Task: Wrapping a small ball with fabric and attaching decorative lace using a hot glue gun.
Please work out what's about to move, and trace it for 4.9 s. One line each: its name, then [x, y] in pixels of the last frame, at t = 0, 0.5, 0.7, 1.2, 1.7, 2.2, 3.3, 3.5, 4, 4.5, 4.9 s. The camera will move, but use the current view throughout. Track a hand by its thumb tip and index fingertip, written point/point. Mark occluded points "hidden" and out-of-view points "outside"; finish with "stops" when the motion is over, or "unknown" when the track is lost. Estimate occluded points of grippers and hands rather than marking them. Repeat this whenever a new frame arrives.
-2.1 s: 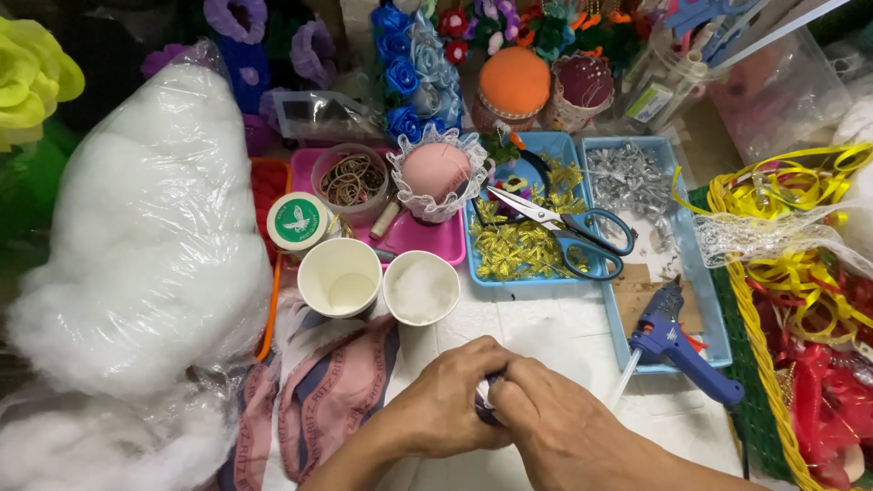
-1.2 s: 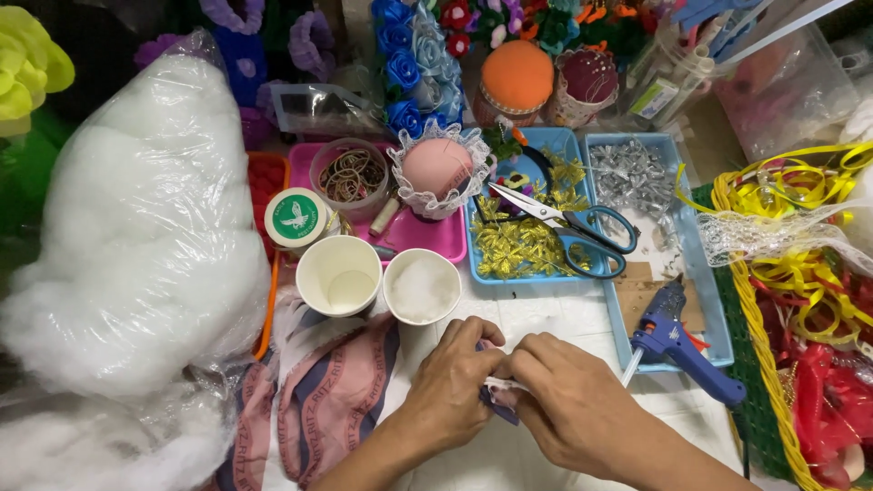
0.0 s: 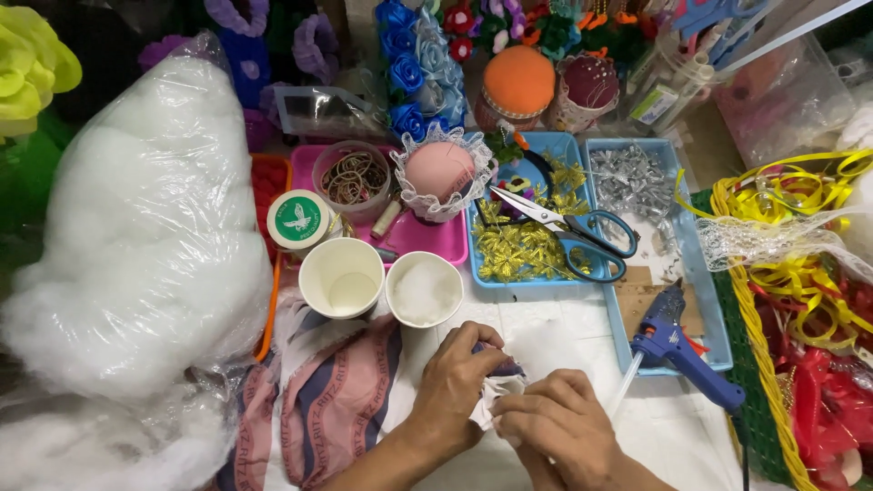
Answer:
pink, navy and white fabric bundle: [496, 389] [495, 397] [495, 397] [499, 381] [497, 381] [483, 371] [500, 397] [507, 396] [502, 384] [490, 381] [495, 386]
left hand: [505, 390]/[510, 365] [513, 395]/[503, 355] [510, 384]/[508, 359] [523, 396]/[510, 383] [503, 394]/[505, 388] [509, 378]/[503, 385] [514, 392]/[517, 364] [507, 396]/[523, 392] [525, 399]/[515, 366] [511, 380]/[512, 377] [507, 395]/[515, 378]
right hand: [514, 422]/[500, 422] [507, 374]/[502, 374] [487, 360]/[493, 366] [490, 332]/[489, 332] [494, 396]/[519, 383] [475, 405]/[468, 402] [514, 368]/[509, 369] [487, 346]/[504, 349] [530, 339]/[530, 343] [494, 405]/[501, 405] [497, 430]/[504, 401]

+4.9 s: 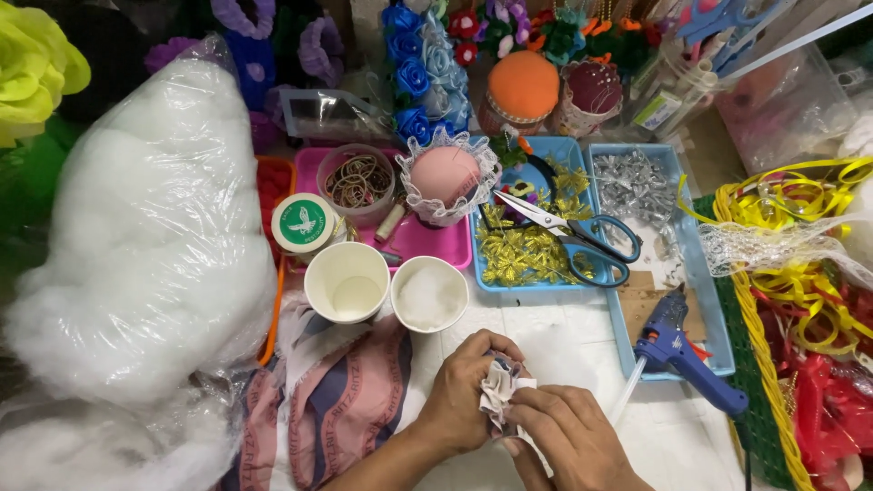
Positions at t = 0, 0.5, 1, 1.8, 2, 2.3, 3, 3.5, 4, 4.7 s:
pink, navy and white fabric bundle: [502, 391] [504, 391] [509, 399] [518, 410] [516, 407] [507, 396] [504, 391] [503, 394] [499, 388] [499, 386]
small tuft of white stuffing: [557, 352] [557, 352] [557, 352] [557, 352] [557, 352] [557, 352] [557, 352] [557, 352] [562, 368] [584, 360]
left hand: [514, 401]/[522, 384] [523, 407]/[517, 387] [515, 413]/[516, 389] [531, 391]/[534, 400] [531, 388]/[534, 395] [537, 389]/[521, 386] [509, 413]/[514, 400] [499, 419]/[525, 396] [500, 399]/[525, 389] [525, 397]/[516, 391]
right hand: [505, 436]/[512, 407] [538, 409]/[523, 395] [536, 373]/[537, 374] [533, 380]/[539, 382] [533, 381]/[538, 384] [549, 356]/[542, 360] [542, 421]/[544, 424] [584, 392]/[577, 387] [561, 389]/[556, 377] [587, 376]/[541, 352]

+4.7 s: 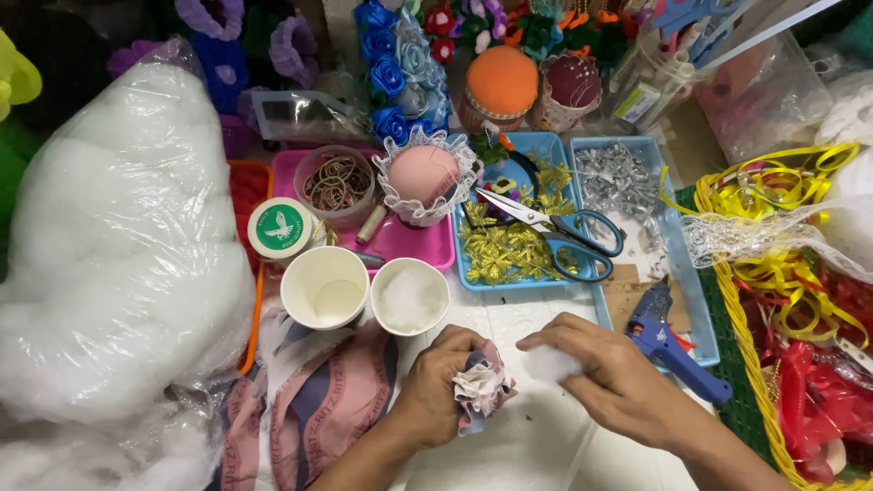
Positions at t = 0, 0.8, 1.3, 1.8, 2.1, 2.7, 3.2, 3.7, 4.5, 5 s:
pink, navy and white fabric bundle: [482, 386] [478, 387] [483, 399] [479, 402] [484, 408] [476, 399] [478, 394] [474, 396] [479, 394] [485, 391]
small tuft of white stuffing: [548, 363] [517, 404] [505, 393] [502, 407] [503, 401] [506, 389] [508, 378] hidden hidden [486, 382]
left hand: [507, 395]/[499, 390] [474, 414]/[497, 397] [488, 392]/[489, 387] [492, 416]/[487, 393] [496, 409]/[490, 398] [494, 405]/[497, 374] [490, 408]/[494, 374] [484, 403]/[489, 377] [487, 405]/[491, 353] [487, 405]/[491, 375]
right hand: [568, 373]/[522, 350] [557, 399]/[507, 407] [526, 397]/[510, 375] [515, 408]/[514, 396] [530, 412]/[513, 420] [512, 400]/[503, 402] [535, 395]/[507, 365] [506, 399]/[499, 399] [459, 454]/[484, 378] [520, 412]/[502, 380]

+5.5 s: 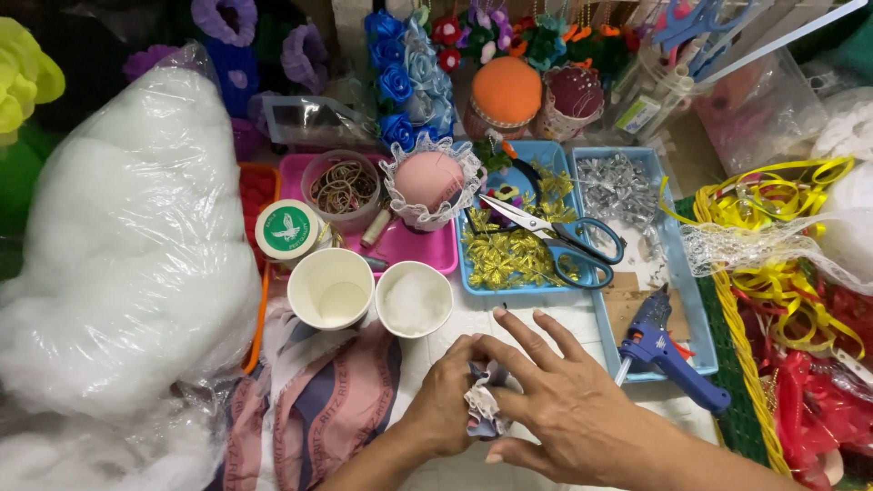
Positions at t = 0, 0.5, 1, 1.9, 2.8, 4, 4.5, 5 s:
pink, navy and white fabric bundle: [486, 401] [490, 403] [486, 393] [491, 381] [496, 392] [495, 392] [497, 398] [500, 397]
left hand: [510, 411]/[503, 364] [508, 418]/[504, 388] [514, 410]/[492, 382] [506, 411]/[498, 397] [517, 393]/[504, 388] [508, 403]/[508, 387] [514, 400]/[511, 378] [514, 393]/[506, 382]
right hand: [483, 457]/[491, 401] [480, 463]/[483, 395] [522, 406]/[510, 394] [503, 371]/[506, 377] [502, 396]/[506, 405] [506, 421]/[505, 398] [489, 447]/[522, 422] [486, 446]/[502, 406]

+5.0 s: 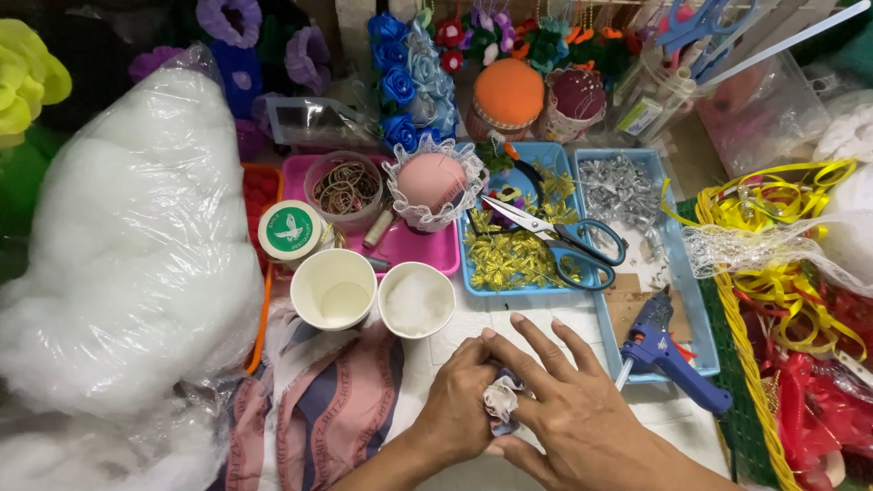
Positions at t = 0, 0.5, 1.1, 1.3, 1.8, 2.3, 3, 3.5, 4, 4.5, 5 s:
pink, navy and white fabric bundle: [502, 400] [506, 404] [505, 404] [505, 403] [506, 399] [504, 402] [502, 393] [493, 385] [486, 385] [484, 387] [480, 390]
left hand: [516, 395]/[508, 385] [509, 392]/[506, 390] [504, 393]/[504, 394] [512, 391]/[514, 391] [518, 404]/[520, 384] [517, 418]/[518, 388] [521, 392]/[514, 382] [510, 392]/[503, 377] [499, 387]/[491, 391] [507, 382]/[493, 381] [500, 391]/[493, 385]
right hand: [488, 449]/[504, 409] [476, 462]/[507, 397] [469, 467]/[517, 415] [483, 460]/[520, 409] [497, 450]/[533, 414] [532, 395]/[528, 393] [526, 374]/[535, 380] [513, 391]/[513, 371] [528, 376]/[525, 368] [526, 370]/[520, 378] [507, 383]/[507, 377]

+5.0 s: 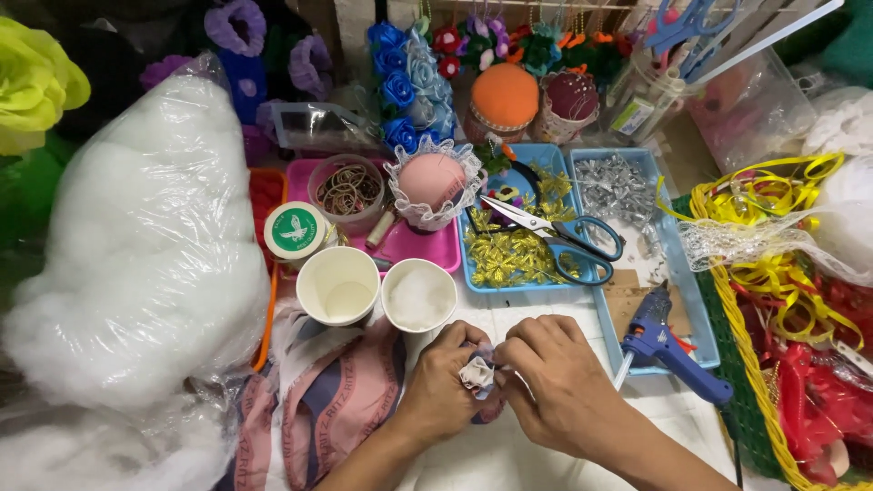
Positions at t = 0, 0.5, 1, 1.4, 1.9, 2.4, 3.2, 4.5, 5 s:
pink, navy and white fabric bundle: [482, 381] [485, 381] [483, 377] [485, 374] [496, 376] [487, 374] [484, 379] [497, 378] [504, 380]
left hand: [502, 382]/[495, 377] [509, 380]/[497, 378] [508, 383]/[487, 357] [507, 377]/[495, 362] [521, 390]/[512, 378] [512, 383]/[498, 369] [501, 401]/[502, 375] [520, 385]/[508, 367] [521, 389]/[516, 362]
right hand: [508, 372]/[508, 367] [507, 366]/[518, 371] [506, 352]/[522, 362] [504, 366]/[504, 361] [513, 359]/[518, 359] [521, 362]/[510, 365] [508, 389]/[502, 374] [527, 375]/[518, 367] [534, 367]/[533, 371]

